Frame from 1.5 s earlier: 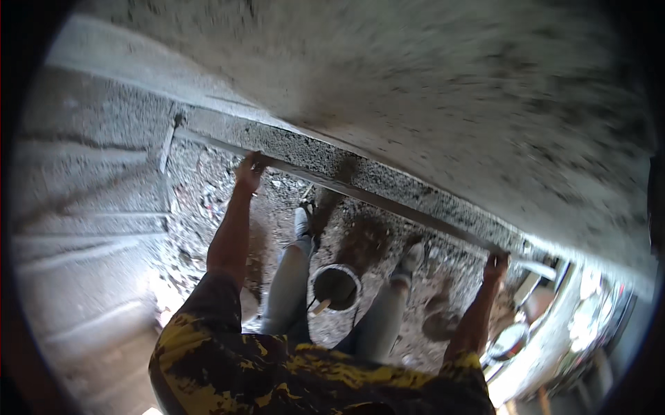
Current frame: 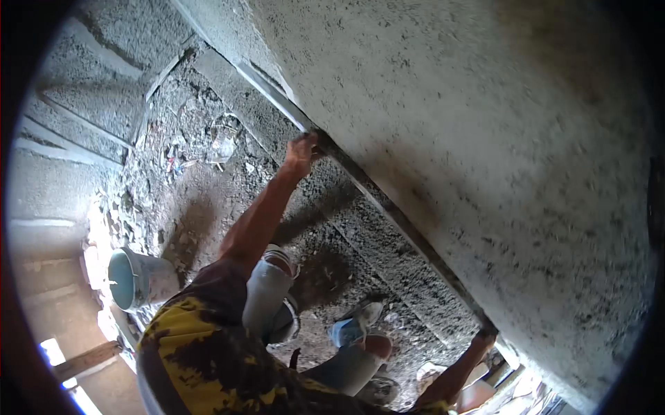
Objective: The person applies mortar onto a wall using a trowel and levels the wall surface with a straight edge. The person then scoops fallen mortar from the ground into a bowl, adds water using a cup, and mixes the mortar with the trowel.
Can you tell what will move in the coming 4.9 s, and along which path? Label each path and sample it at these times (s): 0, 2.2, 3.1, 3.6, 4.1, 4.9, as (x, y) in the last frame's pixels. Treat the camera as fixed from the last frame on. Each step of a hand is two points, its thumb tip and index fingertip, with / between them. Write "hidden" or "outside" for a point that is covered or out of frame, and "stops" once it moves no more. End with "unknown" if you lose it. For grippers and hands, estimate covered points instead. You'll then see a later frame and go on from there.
long metal straight edge: (387, 207) (435, 231) (408, 224) (416, 218) (411, 219) (402, 230)
left hand: (338, 137)/(339, 133) (308, 62)/(315, 69) (336, 144)/(339, 146) (340, 130)/(345, 131) (340, 138)/(342, 145) (331, 149)/(335, 150)
right hand: (497, 342)/(496, 336) (524, 357)/(526, 352) (487, 335)/(487, 333) (500, 343)/(503, 340) (493, 327)/(496, 325) (481, 328)/(487, 325)

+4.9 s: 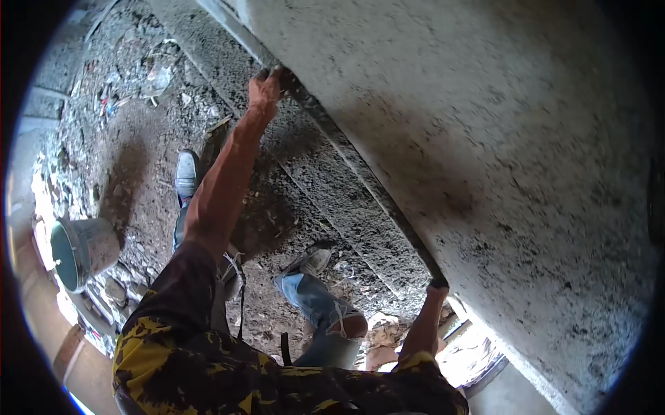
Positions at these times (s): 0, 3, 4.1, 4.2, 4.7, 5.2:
long metal straight edge: (359, 168) hidden hidden hidden hidden (121, 32)
right hand: (438, 278)/(443, 276) (108, 237)/(111, 234) (111, 278)/(113, 271) (99, 266)/(103, 260) (120, 303)/(122, 302) (197, 277)/(200, 285)

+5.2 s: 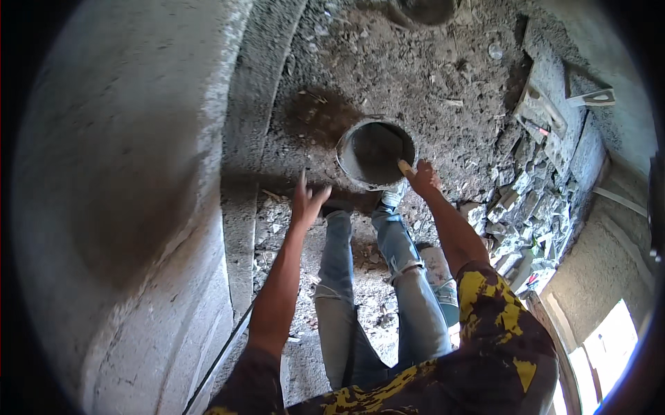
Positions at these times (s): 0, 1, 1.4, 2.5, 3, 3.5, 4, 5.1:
dark mortar bowl: (375, 154) (300, 121) (303, 115) (290, 133) (291, 130) (288, 136) (284, 167) (266, 203)
wooden-handled trowel: (397, 161) outside outside outside (275, 25) (268, 56) (294, 15) (260, 57)
left hand: (327, 193)/(301, 172) (296, 152)/(295, 154) (310, 138)/(310, 147) (314, 151)/(307, 153) (309, 154)/(303, 155) (310, 155)/(302, 156) (299, 188)/(295, 190) (274, 217)/(278, 223)
right hand: (407, 175)/(418, 169) (365, 12)/(373, 6) outside (324, 4)/(333, 3) (304, 36)/(306, 33) (287, 53)/(293, 54) (301, 35)/(309, 36) (272, 67)/(280, 62)

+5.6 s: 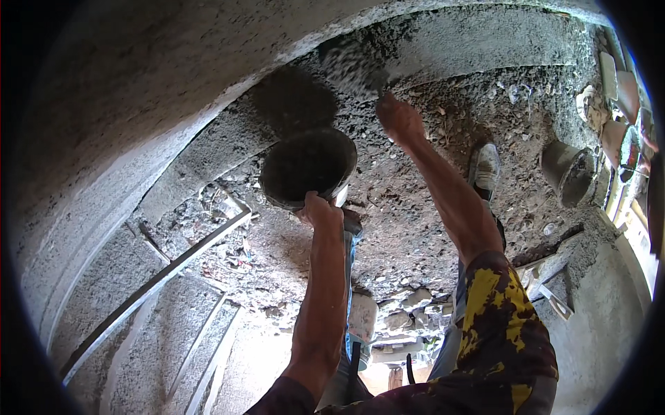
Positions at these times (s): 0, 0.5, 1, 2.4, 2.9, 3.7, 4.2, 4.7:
dark mortar bowl: (308, 169) (279, 184) (268, 188) (257, 189) (264, 197) (262, 192) (263, 194) (275, 211)
wooden-handled trowel: (359, 71) (426, 45) (277, 151) (318, 80) (255, 76) (259, 144) (299, 88) (266, 159)
left hand: (309, 193)/(300, 201) (274, 211)/(267, 215) (272, 212)/(267, 213) (265, 214)/(264, 218) (274, 220)/(268, 221) (269, 213)/(269, 216) (273, 212)/(266, 216) (255, 267)/(252, 260)
right hand: (374, 107)/(377, 105) (427, 82)/(433, 83) (302, 164)/(308, 155) (319, 124)/(318, 116) (293, 83)/(286, 78) (298, 147)/(286, 141) (331, 129)/(329, 118) (287, 232)/(284, 220)

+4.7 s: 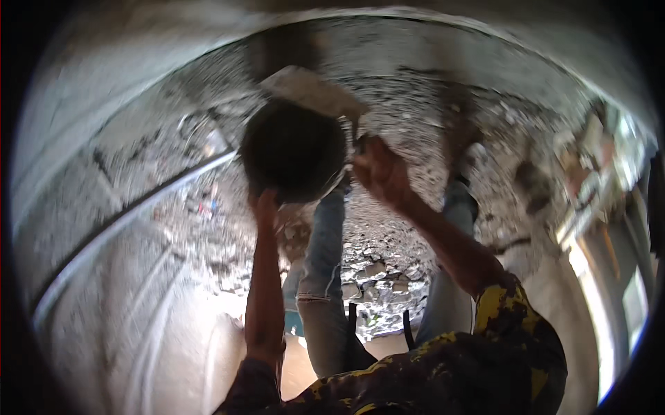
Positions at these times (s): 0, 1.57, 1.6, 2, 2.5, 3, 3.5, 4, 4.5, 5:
dark mortar bowl: (294, 151) (435, 232) (435, 232) (435, 232) (435, 232) (435, 232) (435, 232) (434, 213) (409, 245) (361, 303)
wooden-handled trowel: (320, 95) (434, 246) stops
small white plastic cup: hidden hidden hidden hidden hidden (326, 346) (406, 307) (431, 281) (371, 330) (352, 358)
left hand: (256, 205)/(253, 197) (412, 206)/(404, 191) (414, 207)/(405, 194) (306, 224)/(306, 198) (285, 268)/(297, 255) (284, 252)/(291, 237) (343, 242)/(346, 219) (430, 199)/(425, 180) (394, 228)/(394, 214) (335, 291)/(340, 283)
right hand: (339, 166)/(344, 153) (299, 340)/(299, 338) (292, 334)/(293, 332) (292, 294)/(293, 293) (292, 280)/(291, 279) (317, 349)/(322, 351) (399, 315)/(398, 315) (424, 290)/(424, 292) (362, 334)/(369, 337) (347, 367)/(351, 363)

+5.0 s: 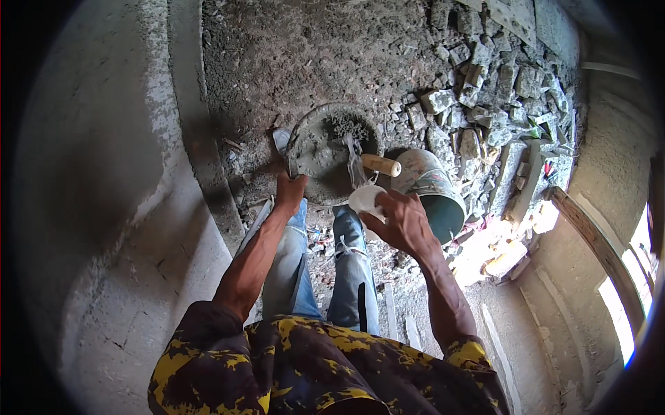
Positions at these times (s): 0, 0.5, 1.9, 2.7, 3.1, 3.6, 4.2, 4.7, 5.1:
dark mortar bowl: (334, 154) (368, 189) (254, 221) (359, 226) (359, 227) (402, 238) (383, 232) (351, 231) (365, 240)
wooden-handled trowel: (369, 161) (369, 161) (315, 189) (380, 239) (380, 239) (380, 239) (380, 239) (380, 239) (378, 208)
small white plastic cup: (367, 201) (440, 241) hidden (415, 199) (434, 203) (447, 268) (444, 283) (449, 254) hidden
left hand: (305, 178)/(305, 169) (331, 211)/(320, 196) (238, 240)/(235, 228) (312, 244)/(300, 222) (316, 242)/(304, 225) (361, 243)/(359, 236) (338, 239)/(333, 220) (320, 237)/(298, 213) (327, 249)/(305, 229)
right hand: (371, 216)/(383, 207) (465, 228)/(466, 217) (314, 248)/(323, 241) (417, 199)/(414, 199) (432, 213)/(434, 211) (449, 286)/(454, 283) (444, 306)/(446, 299) (455, 251)/(456, 245) (392, 235)/(398, 228)

